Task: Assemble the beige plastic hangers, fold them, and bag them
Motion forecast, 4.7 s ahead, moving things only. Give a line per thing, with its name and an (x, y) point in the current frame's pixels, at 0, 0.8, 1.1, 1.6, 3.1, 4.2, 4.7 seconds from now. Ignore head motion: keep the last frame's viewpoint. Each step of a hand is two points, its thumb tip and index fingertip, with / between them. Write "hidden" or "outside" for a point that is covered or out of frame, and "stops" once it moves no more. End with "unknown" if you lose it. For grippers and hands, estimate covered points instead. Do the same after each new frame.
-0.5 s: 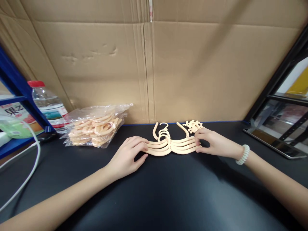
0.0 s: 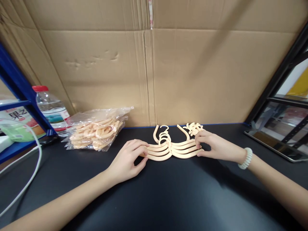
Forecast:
beige curved hanger arm: (155, 134) (155, 133) (150, 129) (156, 148) (160, 165) (151, 159) (146, 159)
beige hanger hook: (165, 126) (162, 126) (167, 120) (181, 126) (178, 145) (174, 152) (182, 158)
left hand: (145, 156)/(147, 157) (156, 130)/(155, 126) (154, 128)/(152, 124) (160, 147)/(157, 147) (159, 168)/(163, 167) (170, 168)/(161, 168) (168, 165)/(157, 168)
right hand: (196, 153)/(200, 151) (163, 132)/(162, 130) (167, 120)/(167, 121) (191, 130)/(183, 129) (176, 161)/(178, 163) (187, 138)/(181, 138) (189, 135)/(186, 140)

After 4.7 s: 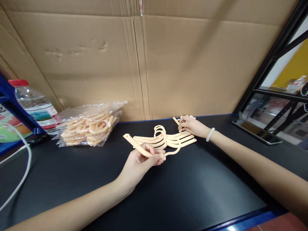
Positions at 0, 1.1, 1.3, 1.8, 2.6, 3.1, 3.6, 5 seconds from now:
beige curved hanger arm: (142, 150) (139, 152) (138, 154) (139, 154) (141, 155) (141, 156) (138, 157) (135, 148)
beige hanger hook: (175, 146) (164, 148) (159, 150) (154, 154) (151, 158) (152, 159) (147, 159) (152, 136)
beige curved hanger arm: (178, 123) (170, 123) (174, 128) (173, 135) (173, 143) (173, 144) (172, 145) (175, 148)
left hand: (163, 154)/(153, 158) (166, 162)/(164, 157) (165, 161)/(163, 158) (164, 161)/(163, 159) (165, 165)/(164, 161) (165, 168)/(164, 164) (163, 165)/(162, 163) (156, 150)/(152, 153)
right hand: (182, 127)/(180, 131) (187, 128)/(176, 128) (182, 131)/(175, 130) (169, 152)/(172, 143) (166, 160)/(164, 159) (166, 161)/(163, 161) (165, 160)/(163, 160) (184, 142)/(187, 140)

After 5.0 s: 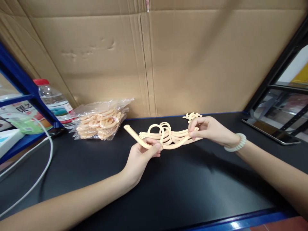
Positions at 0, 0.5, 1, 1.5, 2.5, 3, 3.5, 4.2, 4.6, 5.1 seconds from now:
beige curved hanger arm: (141, 141) (157, 153) (157, 145) (156, 142) (155, 141) (155, 140) (155, 136) stops
beige hanger hook: (157, 128) (176, 133) (174, 130) (166, 121) stops
beige curved hanger arm: (180, 142) (185, 149) (184, 143) (181, 140) (178, 140) (179, 137) (185, 136) stops
left hand: (161, 144)/(158, 147) (157, 146)/(156, 147) (157, 152)/(161, 151) (155, 151)/(160, 150) (155, 152)/(160, 149) (155, 152)/(160, 148) (159, 154)/(163, 146) (176, 185)/(185, 174) (174, 178)/(178, 176) (173, 177)/(185, 168)
right hand: (189, 137)/(192, 135) (194, 145)/(195, 145) (193, 141)/(196, 142) (183, 143)/(175, 133) (178, 147)/(169, 139) (182, 138)/(177, 138) (180, 145)/(173, 146) (166, 181)/(170, 188) (177, 178)/(171, 181) (178, 178)/(170, 180)

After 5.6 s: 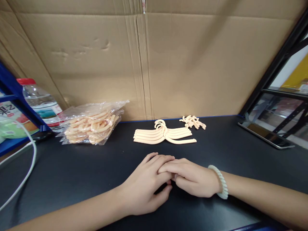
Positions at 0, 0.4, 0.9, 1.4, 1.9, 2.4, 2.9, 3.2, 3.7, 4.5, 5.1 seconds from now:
beige curved hanger arm: (149, 142) (149, 142) (149, 142) (149, 142) (149, 142) (149, 142) (150, 142) (149, 145) (149, 149) (145, 136) (145, 139)
beige hanger hook: (161, 125) (161, 125) (161, 125) (161, 125) (161, 125) (161, 125) (161, 125) (160, 127) (158, 127) (150, 109) (151, 115)
beige curved hanger arm: (181, 142) (181, 142) (181, 142) (181, 142) (181, 142) (181, 142) (181, 142) (180, 142) (181, 145) (171, 135) (173, 138)
small beige hanger end hook: hidden hidden hidden hidden hidden hidden hidden hidden (194, 115) (199, 116) (197, 123)
left hand: (168, 184)/(172, 185) (167, 186)/(179, 177) (167, 185)/(173, 186) (168, 186)/(176, 182) (166, 188)/(178, 180) (148, 153)/(157, 141) (146, 150)/(153, 141) (147, 150)/(153, 144) (147, 149)/(149, 152) (143, 141)/(145, 139) (143, 142)/(146, 140)
right hand: (176, 179)/(168, 189) (167, 183)/(163, 188) (178, 178)/(166, 187) (176, 180)/(166, 189) (172, 183)/(164, 188) (196, 124)/(189, 123) (192, 126)/(187, 123) (190, 125)/(186, 125) (200, 113)/(198, 112) (187, 125)/(186, 126) (186, 133)/(188, 135)

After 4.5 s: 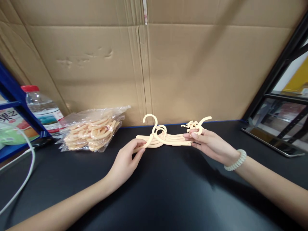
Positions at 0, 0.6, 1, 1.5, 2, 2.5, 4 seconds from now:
beige curved hanger arm: (147, 144) (146, 147) (147, 147) (147, 147) (147, 148) (147, 147) (147, 169)
beige hanger hook: (152, 117) (153, 122) (153, 126) (154, 127) (156, 129) (155, 129) (169, 148)
beige curved hanger arm: (174, 143) (175, 147) (175, 147) (175, 148) (175, 150) (175, 150) (185, 167)
small beige hanger end hook: (202, 123) (201, 130) (198, 132) (198, 132) (196, 134) (195, 134) (210, 153)
left hand: (145, 149)/(147, 146) (145, 150)/(147, 148) (145, 150)/(147, 148) (145, 151)/(147, 149) (145, 151)/(148, 149) (145, 151)/(148, 149) (145, 168)/(146, 172)
right hand: (190, 132)/(189, 133) (190, 141)/(191, 142) (189, 143)/(192, 145) (188, 145)/(192, 146) (188, 147)/(191, 149) (187, 149)/(190, 149) (210, 156)/(210, 154)

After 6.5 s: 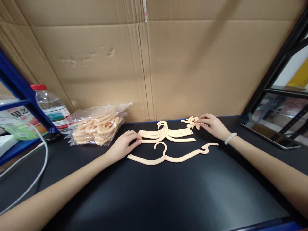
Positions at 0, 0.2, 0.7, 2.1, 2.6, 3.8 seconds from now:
beige plastic hanger: (166, 135) (165, 132) (165, 128) (163, 127) (163, 128) (169, 136)
small beige hanger end hook: (196, 121) (202, 116) (191, 116) (198, 123) (195, 126) (215, 121)
left hand: (142, 141)/(142, 142) (141, 138)/(141, 139) (139, 135)/(134, 137) (139, 135)/(132, 136) (139, 135)/(132, 136) (141, 145)/(134, 145)
right hand: (200, 123)/(195, 124) (205, 114)/(201, 113) (199, 115)/(194, 116) (191, 131)/(192, 133) (189, 135)/(192, 137) (209, 123)/(207, 124)

